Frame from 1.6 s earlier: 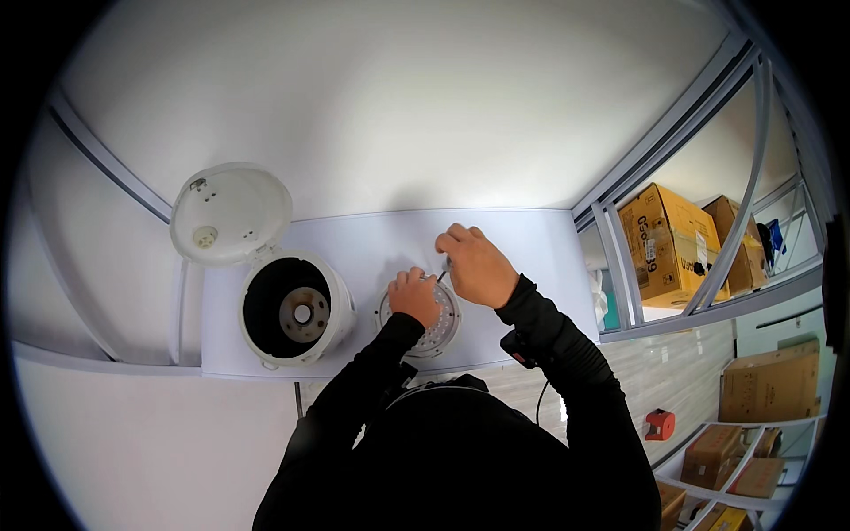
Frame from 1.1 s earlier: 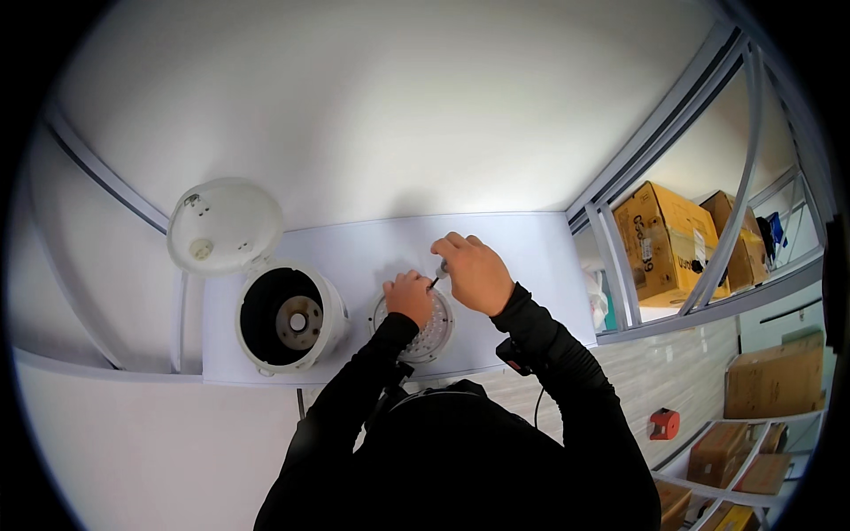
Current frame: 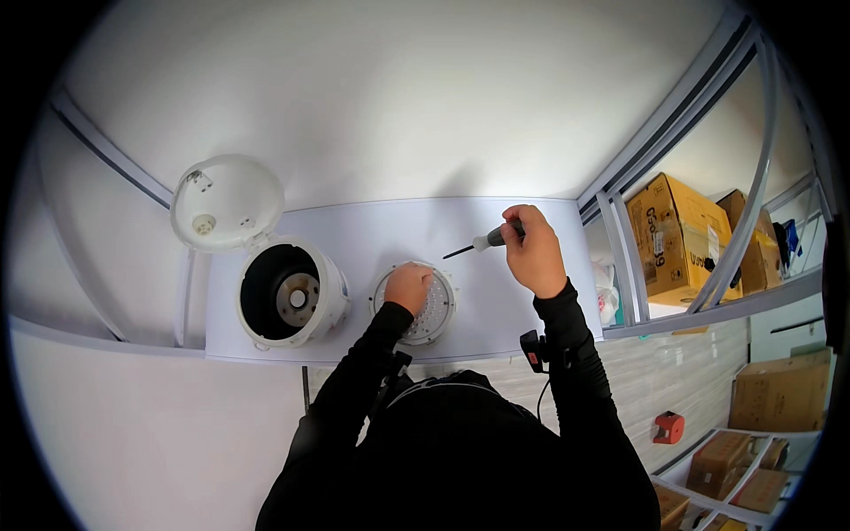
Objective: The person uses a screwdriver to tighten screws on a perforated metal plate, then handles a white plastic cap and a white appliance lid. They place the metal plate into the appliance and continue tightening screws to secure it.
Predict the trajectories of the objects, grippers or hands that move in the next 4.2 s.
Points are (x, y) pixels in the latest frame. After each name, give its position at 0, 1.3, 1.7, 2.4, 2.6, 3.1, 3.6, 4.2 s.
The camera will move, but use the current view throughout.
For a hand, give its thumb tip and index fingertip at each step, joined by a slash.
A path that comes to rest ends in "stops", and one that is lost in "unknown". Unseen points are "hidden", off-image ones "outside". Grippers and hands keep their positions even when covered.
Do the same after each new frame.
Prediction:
gray-handled screwdriver: (483, 242) (403, 253) (398, 253) (395, 252) (393, 252) (393, 253) (391, 252) (400, 253)
left hand: (430, 276)/(428, 274) (398, 292)/(394, 270) (400, 292)/(396, 269) (402, 292)/(396, 269) (403, 293)/(397, 269) (404, 294)/(400, 269) (410, 294)/(403, 269) (407, 287)/(403, 274)
right hand: (507, 228)/(508, 218) (405, 253)/(408, 242) (401, 253)/(403, 241) (395, 253)/(400, 241) (393, 253)/(398, 242) (390, 252)/(398, 242) (393, 248)/(395, 230) (403, 252)/(398, 234)

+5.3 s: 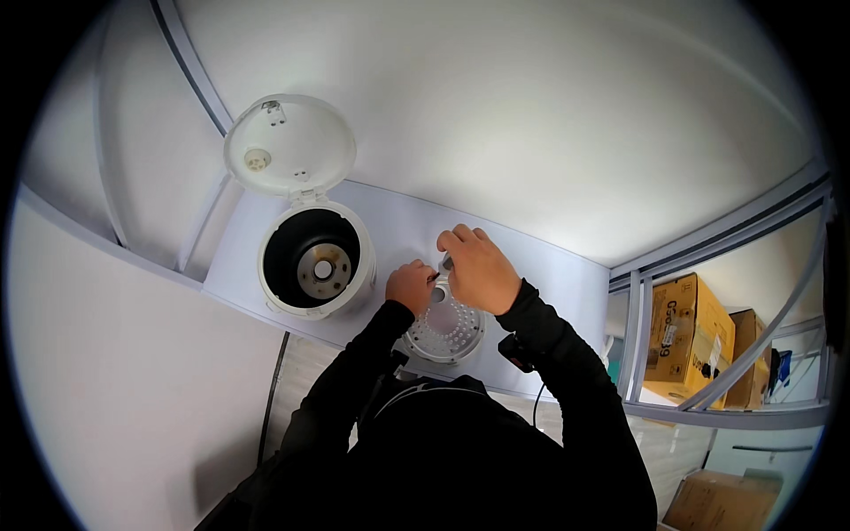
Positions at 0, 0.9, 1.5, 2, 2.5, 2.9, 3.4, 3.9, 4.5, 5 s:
gray-handled screwdriver: (446, 265) (450, 255) (460, 254) (471, 261) (445, 273) (426, 287) (423, 293) (418, 293) (406, 300) (411, 301)
left hand: (432, 281)/(431, 280) (431, 278)/(429, 274) (428, 290)/(426, 285) (426, 287)/(425, 288) (411, 297)/(408, 280) (409, 309)/(406, 296) (411, 313)/(406, 300) stops
right hand: (443, 266)/(450, 247) (461, 254)/(461, 236) (472, 251)/(474, 235) (480, 261)/(484, 245) (452, 277)/(458, 260) (430, 287)/(434, 272) (427, 292)/(433, 276) (417, 296)/(427, 280) (410, 307)/(409, 289) (423, 305)/(427, 288)

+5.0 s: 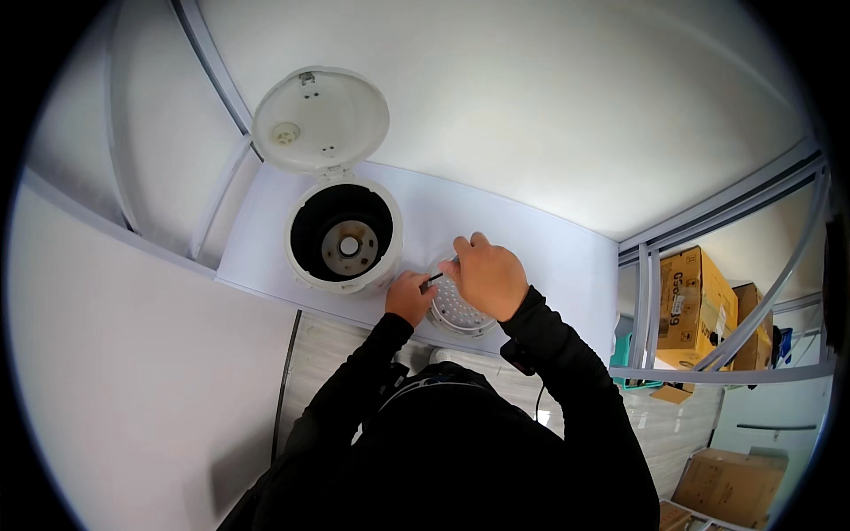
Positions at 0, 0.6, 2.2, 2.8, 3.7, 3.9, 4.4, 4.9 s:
gray-handled screwdriver: (444, 272) (444, 274) (476, 247) (487, 277) (526, 301) (528, 310) (519, 295) (522, 291)
left hand: (436, 289)/(428, 280) (436, 288)/(429, 282) (430, 278)/(425, 276) (433, 288)/(440, 282) (440, 313)/(449, 303) (437, 314)/(444, 299) (441, 327)/(440, 272) (437, 325)/(431, 271)
right hand: (456, 276)/(459, 259) (451, 281)/(459, 262) (482, 244)/(484, 234) (491, 280)/(493, 269) (538, 329)/(545, 322) (527, 341)/(538, 332) (515, 328)/(525, 312) (517, 323)/(526, 303)

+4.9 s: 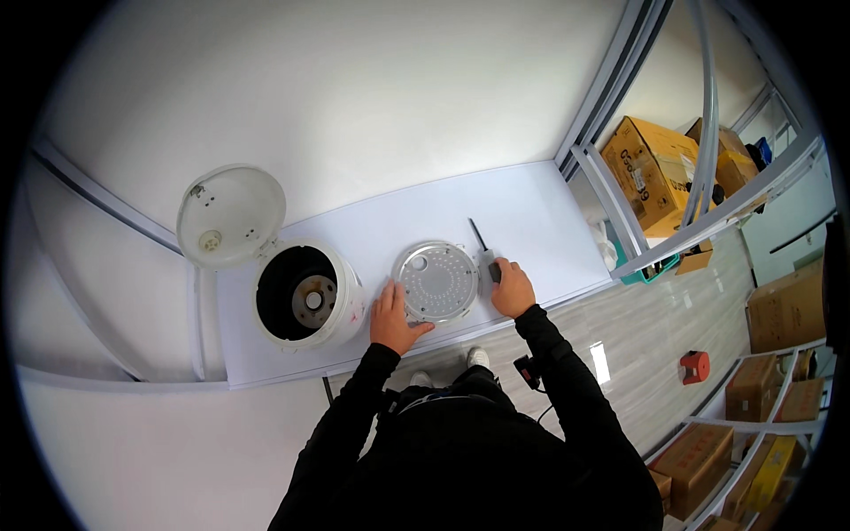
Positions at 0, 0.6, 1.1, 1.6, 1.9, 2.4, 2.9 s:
gray-handled screwdriver: (486, 254) (467, 221) (465, 214) stops
round perforated metal plate: (434, 281) (434, 281) (421, 285) (418, 286) (432, 289) (557, 331) (698, 410)
left hand: (429, 326)/(397, 284) (416, 337)/(379, 300) (425, 333)/(386, 289) (420, 331)/(385, 284) (423, 332)/(396, 278) (503, 357)/(510, 293) (637, 415)/(666, 367)
right hand: (499, 284)/(496, 261) (495, 237)/(486, 224) (449, 285)/(453, 258) (442, 298)/(449, 264) (455, 293)/(470, 264) (561, 331)/(579, 316) (673, 405)/(687, 399)

